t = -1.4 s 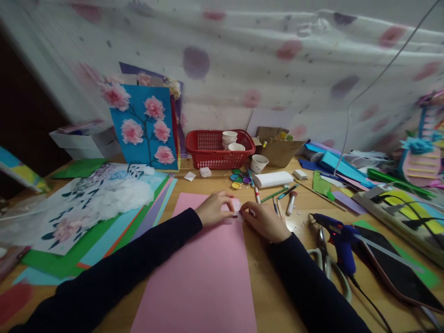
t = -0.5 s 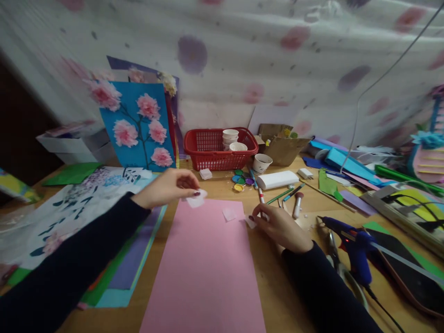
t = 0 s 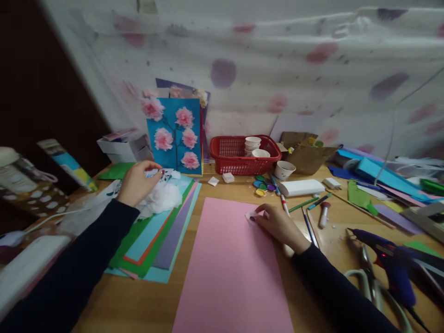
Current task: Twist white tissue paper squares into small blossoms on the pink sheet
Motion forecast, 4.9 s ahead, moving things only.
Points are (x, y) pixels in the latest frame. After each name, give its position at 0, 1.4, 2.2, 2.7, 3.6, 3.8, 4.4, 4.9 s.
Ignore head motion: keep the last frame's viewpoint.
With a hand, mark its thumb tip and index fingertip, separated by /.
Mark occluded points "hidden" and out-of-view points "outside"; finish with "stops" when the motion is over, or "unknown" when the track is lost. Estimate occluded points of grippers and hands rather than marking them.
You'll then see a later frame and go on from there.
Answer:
stack of white tissue squares: hidden (250, 210) (266, 222) (269, 224) (269, 220) hidden hidden hidden
left hand: (162, 175)/(163, 172) (252, 215)/(254, 206) (256, 225)/(258, 216) (255, 220)/(258, 221) (250, 206)/(241, 207) (254, 208)/(243, 205) (257, 203)/(249, 206) (257, 213)/(258, 209)
right hand: (256, 216)/(256, 216) (259, 183)/(239, 190) (274, 199)/(252, 202) (273, 198)/(253, 203) (261, 208)/(256, 206) (265, 203)/(261, 207) (260, 208)/(259, 215) (264, 204)/(261, 213)

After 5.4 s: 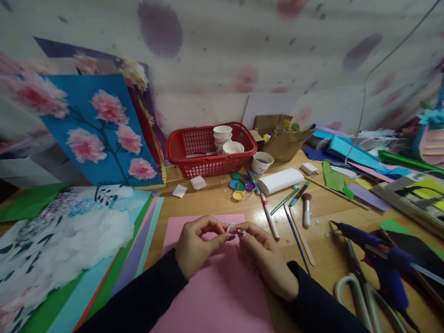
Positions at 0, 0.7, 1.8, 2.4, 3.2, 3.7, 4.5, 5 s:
layered white tissue piece: (232, 228) (233, 235) (229, 241) (224, 232) (230, 241) (232, 247) (230, 235) (232, 227)
left hand: (231, 234)/(223, 237) (235, 246)/(227, 247) (237, 248)/(224, 244) (232, 239)/(221, 241) (236, 255)/(227, 257) (236, 256)/(226, 254) (228, 235)/(233, 233) (225, 230)/(227, 219)
right hand: (238, 229)/(234, 236) (236, 235)/(235, 240) (235, 237)/(234, 243) (238, 237)/(240, 247) (230, 246)/(234, 253) (229, 246)/(234, 251) (233, 234)/(233, 239) (251, 221)/(250, 220)

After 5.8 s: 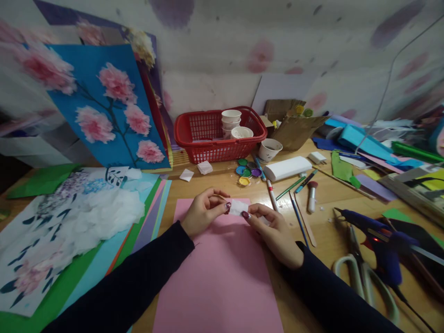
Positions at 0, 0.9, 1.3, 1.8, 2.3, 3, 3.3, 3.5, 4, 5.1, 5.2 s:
left hand: (233, 205)/(228, 198) (239, 211)/(245, 209) (237, 211)/(246, 210) (237, 212)/(246, 211) (237, 211)/(238, 210) (233, 212)/(235, 202) (219, 199)/(225, 198) (205, 190)/(210, 184) (236, 214)/(246, 212) stops

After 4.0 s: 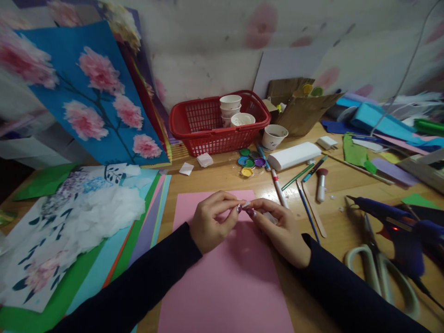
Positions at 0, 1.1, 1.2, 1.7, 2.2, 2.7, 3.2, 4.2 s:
layered white tissue piece: (245, 205) (245, 206) (246, 206) (242, 209) (242, 203) (239, 198) (240, 202) (245, 206)
left hand: (238, 208)/(250, 205) (238, 208)/(251, 206) (237, 207)/(251, 207) (244, 210)/(248, 208) (233, 198)/(235, 200) (216, 185)/(216, 187) (223, 196)/(220, 203) (238, 211)/(253, 207)

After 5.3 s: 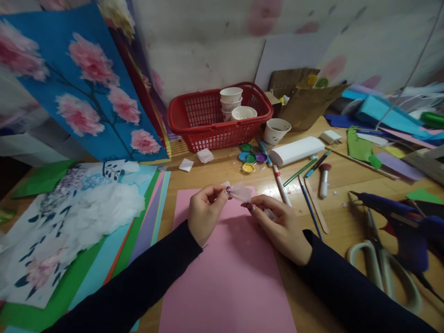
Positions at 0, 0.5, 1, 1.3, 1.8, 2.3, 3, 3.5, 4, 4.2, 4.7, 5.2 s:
stack of white tissue squares: (270, 214) (271, 212) (265, 215) (268, 218) (275, 224) (264, 212) (265, 215) (265, 219) (261, 225) (263, 224) hidden hidden
layered white tissue piece: (240, 192) (245, 192) (237, 195) (200, 180) (74, 199) hidden hidden hidden hidden hidden hidden hidden
layered white tissue piece: hidden hidden hidden hidden hidden hidden hidden hidden (251, 202) (244, 191) (245, 202) (250, 209)
left hand: (230, 189)/(230, 191) (212, 179)/(212, 182) (233, 190)/(236, 190) (191, 178)/(191, 176) (72, 195)/(73, 192) (252, 219)/(256, 202) (255, 210)/(255, 213) (258, 216)/(256, 217) (249, 201)/(240, 202) (243, 192)/(236, 192) (253, 210)/(236, 212) (260, 227)/(237, 223)
right hand: (250, 205)/(244, 208) (251, 203)/(245, 207) (246, 206)/(241, 210) (257, 196)/(247, 205) (260, 198)/(250, 209) (275, 185)/(251, 184) (274, 183)/(250, 185) (275, 183)/(244, 187) (255, 212)/(244, 196) (251, 216)/(245, 200) (259, 207)/(262, 215) (249, 214)/(254, 222)

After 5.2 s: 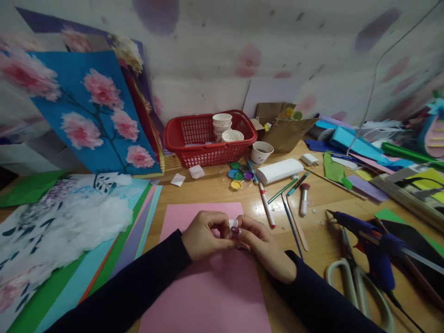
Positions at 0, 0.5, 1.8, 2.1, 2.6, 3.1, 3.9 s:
layered white tissue piece: (233, 225) (212, 200) (222, 207) (229, 219) (225, 221) (233, 225) (233, 217)
single white tissue petal: hidden (232, 218) (218, 247) stops
left hand: (242, 243)/(222, 239) (211, 197)/(208, 208) (222, 207)/(214, 210) (231, 221)/(219, 221) (237, 229)/(218, 217) (229, 206)/(233, 226) (232, 218)/(237, 227)
right hand: (231, 229)/(237, 238) (237, 228)/(241, 232) (235, 220)/(236, 223) (234, 224)/(235, 230) (233, 229)/(241, 231) (236, 225)/(237, 236) (235, 223)/(236, 226)

